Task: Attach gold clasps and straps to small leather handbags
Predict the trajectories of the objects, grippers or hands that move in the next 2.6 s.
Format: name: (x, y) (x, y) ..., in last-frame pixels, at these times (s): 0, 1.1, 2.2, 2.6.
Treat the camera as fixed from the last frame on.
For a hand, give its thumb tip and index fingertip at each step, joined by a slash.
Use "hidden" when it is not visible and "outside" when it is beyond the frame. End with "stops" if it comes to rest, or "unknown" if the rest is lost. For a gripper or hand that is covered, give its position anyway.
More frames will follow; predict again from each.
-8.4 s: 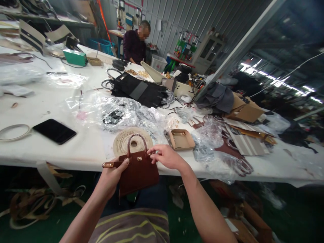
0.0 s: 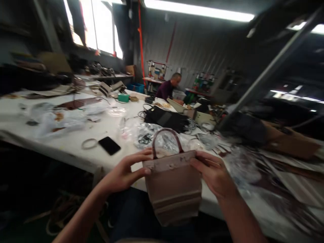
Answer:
brown leather handbag panel with handle and beige backing: (173, 187) (166, 184) (162, 176) (162, 176)
left hand: (153, 172)/(157, 161) (155, 172)/(151, 179) (155, 158)/(152, 158) (153, 159)/(149, 159)
right hand: (193, 161)/(194, 156) (178, 170)/(179, 169) (172, 161)/(174, 162) (171, 161)/(171, 159)

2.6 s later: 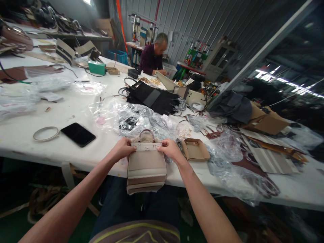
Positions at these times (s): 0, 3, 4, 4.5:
left hand: (136, 149)/(130, 149) (136, 154)/(141, 148) (137, 152)/(139, 147) (139, 152)/(139, 146)
right hand: (157, 149)/(157, 146) (159, 148)/(158, 144) (158, 152)/(148, 150) (156, 152)/(147, 151)

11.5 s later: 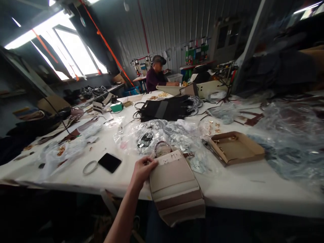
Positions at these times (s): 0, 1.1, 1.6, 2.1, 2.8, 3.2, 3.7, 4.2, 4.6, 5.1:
brown leather handbag panel with handle and beige backing: (175, 187) (175, 182) (174, 183) (174, 185) (172, 178) (172, 179) (172, 178) (165, 173) (167, 174) (171, 184)
small metal clasp backing plate: hidden hidden hidden hidden hidden hidden hidden hidden (145, 135) (158, 147)

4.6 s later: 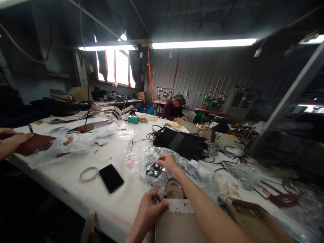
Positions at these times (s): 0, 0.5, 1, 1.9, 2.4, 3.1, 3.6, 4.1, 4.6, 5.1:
brown leather handbag panel with handle and beige backing: (177, 228) outside outside outside outside outside outside outside outside outside
small metal clasp backing plate: (157, 163) (178, 188) (184, 224) (185, 225) (183, 221) (185, 221) (183, 223) (181, 223) (183, 217) (179, 212)
left hand: (166, 205)/(163, 206) (166, 203)/(162, 206) (171, 204)/(166, 192) (180, 200)/(171, 187) (179, 225)/(178, 214) (178, 228)/(179, 218) (176, 227)/(179, 218) (176, 226)/(179, 218) (178, 228)/(180, 219) (176, 226)/(181, 217)
right hand: (158, 163)/(157, 163) (178, 188)/(177, 183) (188, 225)/(186, 227) (189, 226)/(186, 225) (188, 225)/(186, 223) (189, 221)/(185, 217) (194, 232)/(183, 230) (192, 230)/(181, 230) (187, 216)/(182, 215) (184, 215)/(177, 213)

